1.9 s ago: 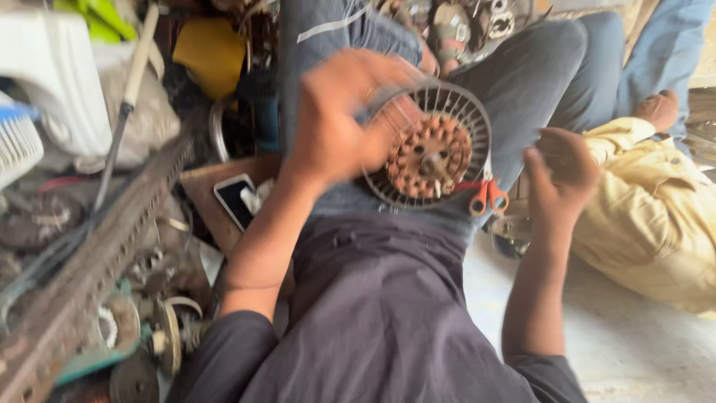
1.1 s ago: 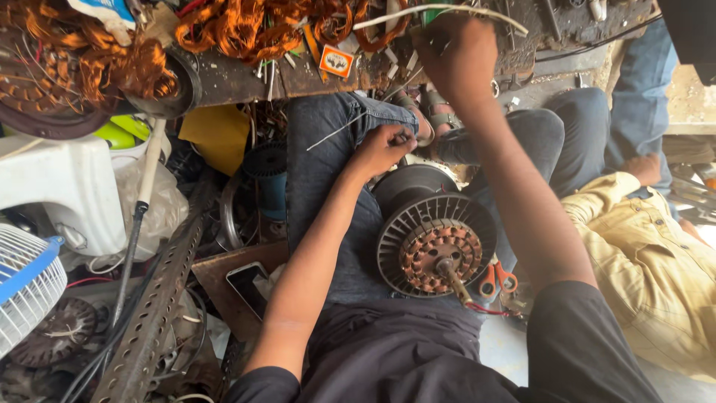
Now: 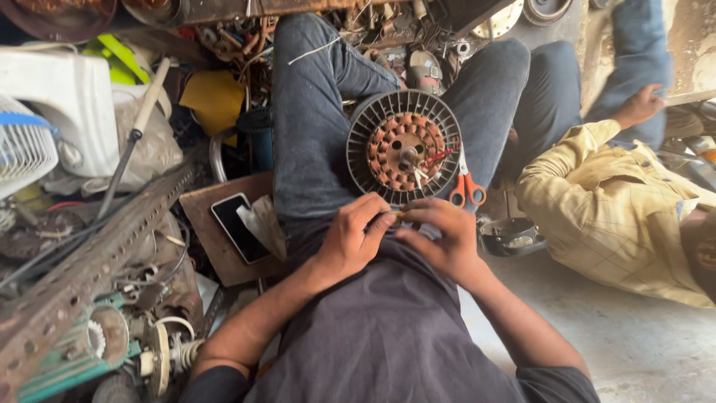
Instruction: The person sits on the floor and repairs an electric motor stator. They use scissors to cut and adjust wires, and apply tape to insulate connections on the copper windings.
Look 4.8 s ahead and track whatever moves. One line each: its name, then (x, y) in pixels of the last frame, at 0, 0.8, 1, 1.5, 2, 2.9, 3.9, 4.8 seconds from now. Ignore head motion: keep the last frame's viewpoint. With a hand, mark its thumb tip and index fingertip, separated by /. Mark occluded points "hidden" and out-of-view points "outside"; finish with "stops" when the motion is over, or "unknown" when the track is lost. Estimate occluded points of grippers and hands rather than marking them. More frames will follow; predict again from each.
orange-handled scissors: (465, 181) (465, 181) (465, 181) (462, 187) (470, 187) (437, 243) (426, 239) (426, 238)
small yellow insulation piece: (396, 215) (399, 220) (410, 210) (404, 188) (402, 187) (403, 192) (408, 190) (410, 192)
left hand: (396, 216)/(389, 216) (393, 201)/(400, 223) (410, 217)/(416, 220) (408, 191)/(415, 203) (407, 193)/(408, 206) (399, 198)/(397, 210) (407, 196)/(407, 208) (408, 198)/(405, 214)
right hand: (400, 233)/(407, 218) (408, 229)/(434, 219) (420, 218)/(440, 215) (456, 200)/(465, 183) (469, 202)/(479, 172) (438, 271)/(428, 246) (424, 260)/(415, 241) (421, 262)/(417, 243)

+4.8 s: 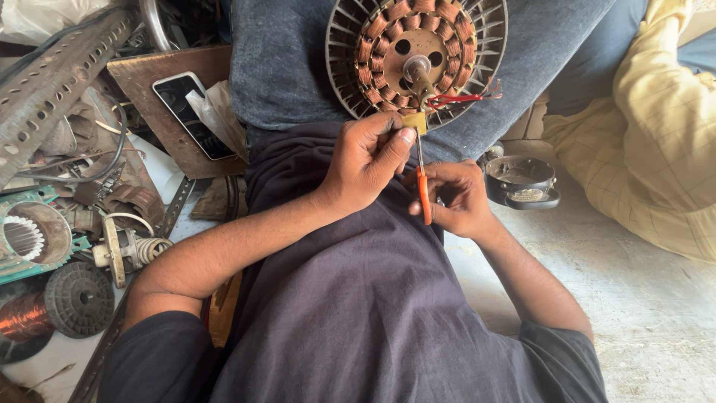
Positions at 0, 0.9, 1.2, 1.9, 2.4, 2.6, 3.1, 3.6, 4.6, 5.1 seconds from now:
orange-handled scissors: (422, 177) (424, 177) (417, 174) (417, 173) (458, 192) (451, 198) (447, 201) (410, 182) (476, 86) (478, 100)
small yellow insulation piece: (415, 122) (420, 128) (412, 125) (414, 131) (421, 153) (417, 163) (416, 169) (351, 150) (410, 115) (434, 163)
left hand: (409, 131)/(400, 151) (415, 136)/(405, 159) (407, 134)/(399, 156) (413, 141)/(404, 161) (414, 155)/(397, 168) (414, 161)/(393, 175) (411, 171)/(398, 180) (336, 158)/(332, 168) (410, 129)/(415, 143) (429, 169)/(412, 179)
right hand: (408, 208)/(408, 182) (411, 201)/(408, 181) (399, 202)/(406, 181) (400, 199)/(401, 178) (461, 233)/(445, 200) (457, 229)/(444, 202) (454, 234)/(440, 210) (424, 211)/(409, 185) (459, 128)/(482, 113) (454, 157)/(443, 151)

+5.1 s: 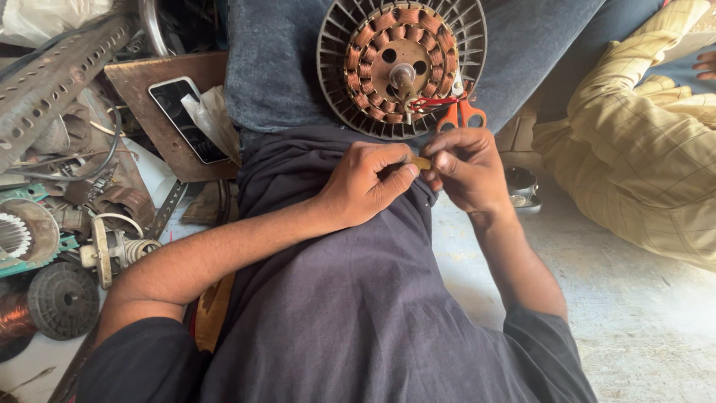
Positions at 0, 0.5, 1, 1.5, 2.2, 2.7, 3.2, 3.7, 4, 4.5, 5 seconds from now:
small yellow insulation piece: (421, 162) (409, 141) (398, 120) (401, 107) (406, 112) (420, 133) (422, 130) hidden hidden hidden hidden
left hand: (416, 167)/(400, 177) (408, 160)/(397, 157) (397, 118)/(392, 130) (386, 111)/(386, 100) (393, 110)/(395, 99) (408, 131)/(406, 113) (410, 120)/(399, 99) (409, 86)/(420, 75) (389, 92)/(397, 73) (399, 101)/(406, 74) (399, 100)/(412, 81)
right hand: (440, 157)/(430, 152) (416, 157)/(422, 154) (395, 139)/(402, 131) (402, 119)/(403, 115) (405, 123)/(402, 119) (415, 142)/(415, 140) (437, 125)/(443, 120) (429, 91)/(440, 89) (435, 87)/(448, 83) stops

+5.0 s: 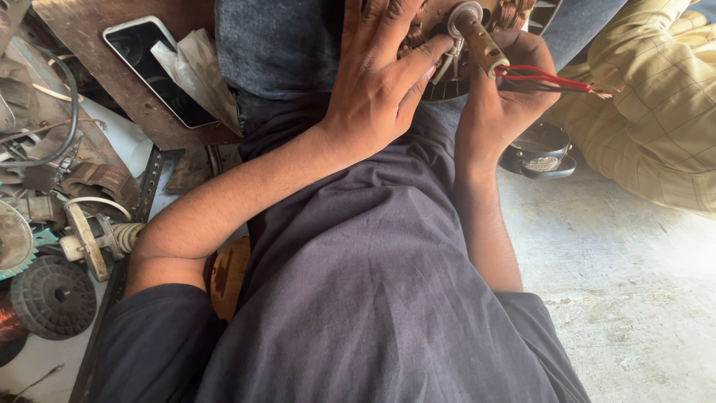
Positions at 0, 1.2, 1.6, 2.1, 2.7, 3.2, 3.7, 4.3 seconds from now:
copper-wound motor stator with shaft: (462, 13) (471, 14) (473, 11) (474, 3) (479, 2) (482, 0) stops
left hand: (430, 64)/(451, 39) (430, 69)/(444, 50) (431, 66)/(446, 56) (433, 59)/(438, 54) (442, 56)/(462, 7) (448, 56)/(459, 7) (450, 59)/(450, 10) (451, 65)/(437, 59)
right hand: (479, 47)/(493, 43) (472, 42)/(486, 25) (476, 48)/(495, 33) (455, 63)/(475, 62) (452, 62)/(476, 56) (537, 59)/(559, 56) (444, 70)/(461, 54) (448, 77)/(455, 57)

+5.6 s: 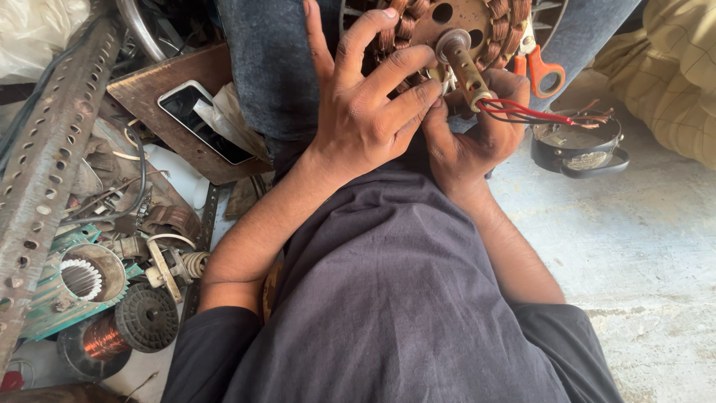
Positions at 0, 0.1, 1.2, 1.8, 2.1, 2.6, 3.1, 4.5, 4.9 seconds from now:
small yellow insulation piece: (436, 73) (437, 73) (431, 79) (446, 75) (454, 73) (467, 69) (468, 69) hidden hidden
left hand: (434, 93)/(433, 85) (432, 94)/(432, 88) (432, 85)/(426, 79) (431, 91)/(428, 86) (428, 93)/(429, 87) (444, 92)/(438, 86) (451, 95)/(446, 102) (442, 96)/(438, 94) (436, 96)/(430, 97)
right hand: (435, 96)/(455, 77) (435, 97)/(455, 77) (449, 101)/(461, 97) (459, 110)/(471, 102) (485, 108)/(495, 93) (490, 102)/(502, 80) (485, 103)/(499, 74) (484, 126)/(491, 109) (470, 121)/(475, 101)

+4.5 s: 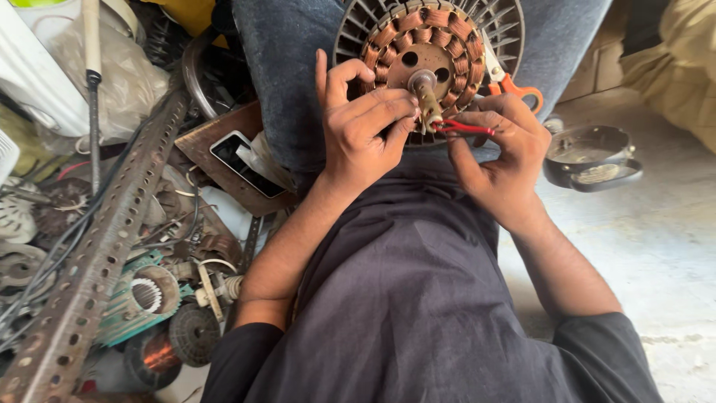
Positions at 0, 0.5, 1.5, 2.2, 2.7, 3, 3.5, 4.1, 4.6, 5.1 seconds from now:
orange-handled scissors: (501, 83) (501, 83) (501, 83) (496, 105) (501, 110) (498, 102) (480, 96) (481, 105) (490, 125) (482, 109)
copper-wound motor stator with shaft: (423, 65) (414, 68) (415, 67) (420, 80) (418, 99) (412, 87) (395, 77) (403, 79) stops
left hand: (416, 112)/(410, 111) (413, 114)/(407, 115) (412, 117)/(404, 111) (409, 139)/(391, 118) (410, 148)/(390, 141) (405, 133)/(400, 124) (398, 124)/(385, 102) (405, 123)/(388, 110) (400, 127)/(393, 107) (401, 126)/(397, 107)
right hand: (456, 133)/(456, 118) (443, 130)/(442, 113) (462, 112)/(454, 91) (544, 88)/(551, 85) (565, 78)/(568, 85) (554, 87)/(560, 85) (537, 115)/(555, 89) (508, 132)/(523, 111) (518, 143)/(524, 119) (505, 115)/(506, 99)

